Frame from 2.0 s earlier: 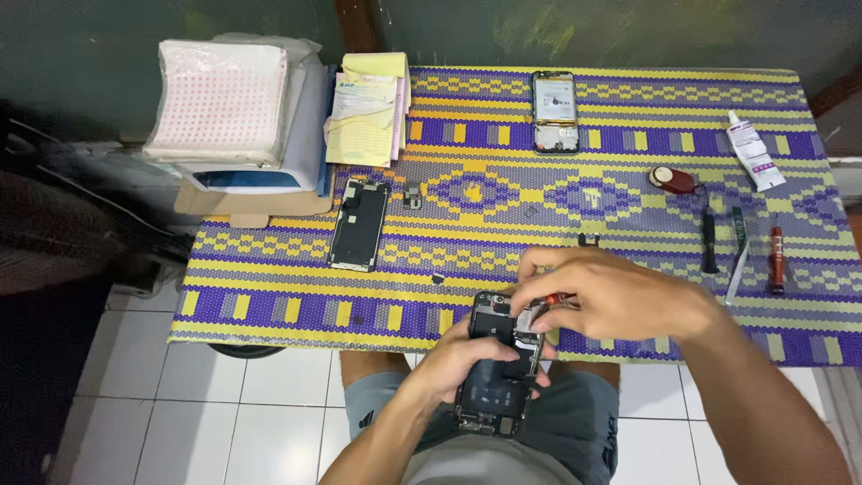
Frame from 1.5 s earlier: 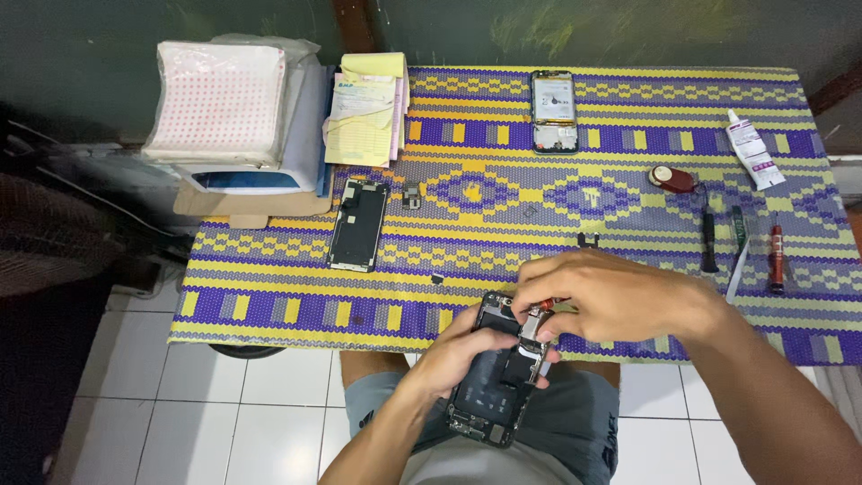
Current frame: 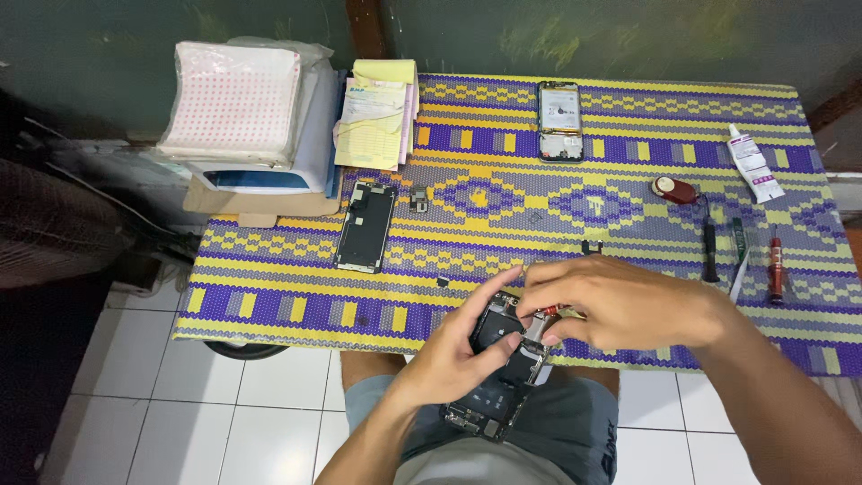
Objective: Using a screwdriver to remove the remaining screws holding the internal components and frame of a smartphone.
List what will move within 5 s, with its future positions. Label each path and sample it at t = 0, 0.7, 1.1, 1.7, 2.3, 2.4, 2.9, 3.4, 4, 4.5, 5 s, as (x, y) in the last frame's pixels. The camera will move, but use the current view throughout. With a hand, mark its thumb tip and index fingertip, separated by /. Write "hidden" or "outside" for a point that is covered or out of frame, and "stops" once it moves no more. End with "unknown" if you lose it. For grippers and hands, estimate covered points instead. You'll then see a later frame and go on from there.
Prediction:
small red precision screwdriver: (545, 313) (543, 315) (543, 316) (542, 315) (551, 318) (548, 319) (558, 314) stops
left hand: (515, 344)/(517, 275) (518, 348)/(520, 277) (520, 348)/(518, 277) (522, 348)/(519, 279) (514, 336)/(517, 297) (511, 337)/(514, 301) (505, 329)/(502, 295) (508, 331)/(509, 296) (506, 331)/(503, 298) stops
right hand: (542, 349)/(533, 338) (547, 350)/(542, 343) (546, 351)/(538, 343) (547, 352)/(545, 343) (534, 353)/(521, 345) (530, 350)/(520, 348) (527, 331)/(518, 325) (525, 330)/(519, 319) (532, 328)/(515, 309) stops

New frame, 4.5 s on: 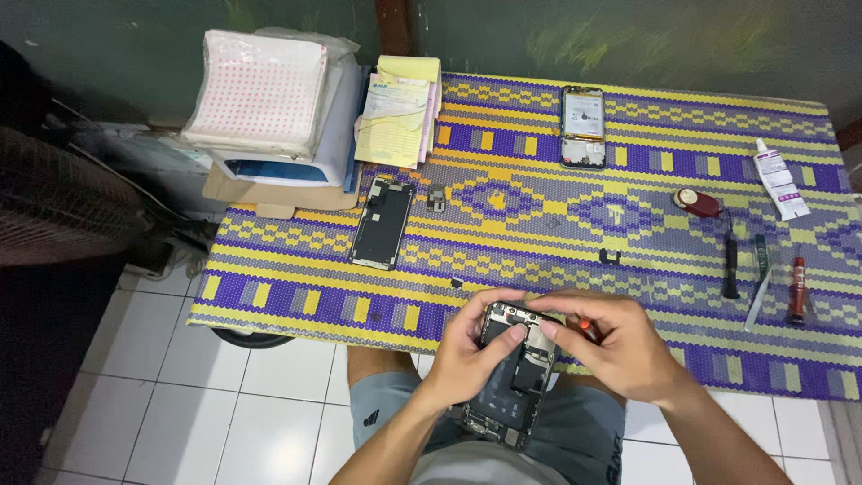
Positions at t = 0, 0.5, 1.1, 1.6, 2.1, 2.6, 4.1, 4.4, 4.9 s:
opened smartphone body with black battery: (513, 376) (514, 376) (500, 369) (495, 357) (495, 352) (494, 350) (487, 342) stops
small red precision screwdriver: (579, 323) (579, 324) (558, 318) (544, 310) (538, 308) (535, 308) (493, 207) (486, 226) (490, 221)
left hand: (522, 335)/(522, 302) (523, 336)/(522, 303) (512, 330)/(512, 304) (511, 323)/(512, 300) (508, 318)/(508, 296) (505, 315)/(506, 294) (498, 315)/(503, 293) stops
right hand: (546, 333)/(530, 313) (547, 334)/(531, 314) (529, 329)/(517, 315) (519, 320)/(510, 308) (517, 317)/(508, 306) (515, 315)/(505, 305) (478, 216)/(471, 211) (485, 233)/(462, 223) (482, 231)/(470, 231)

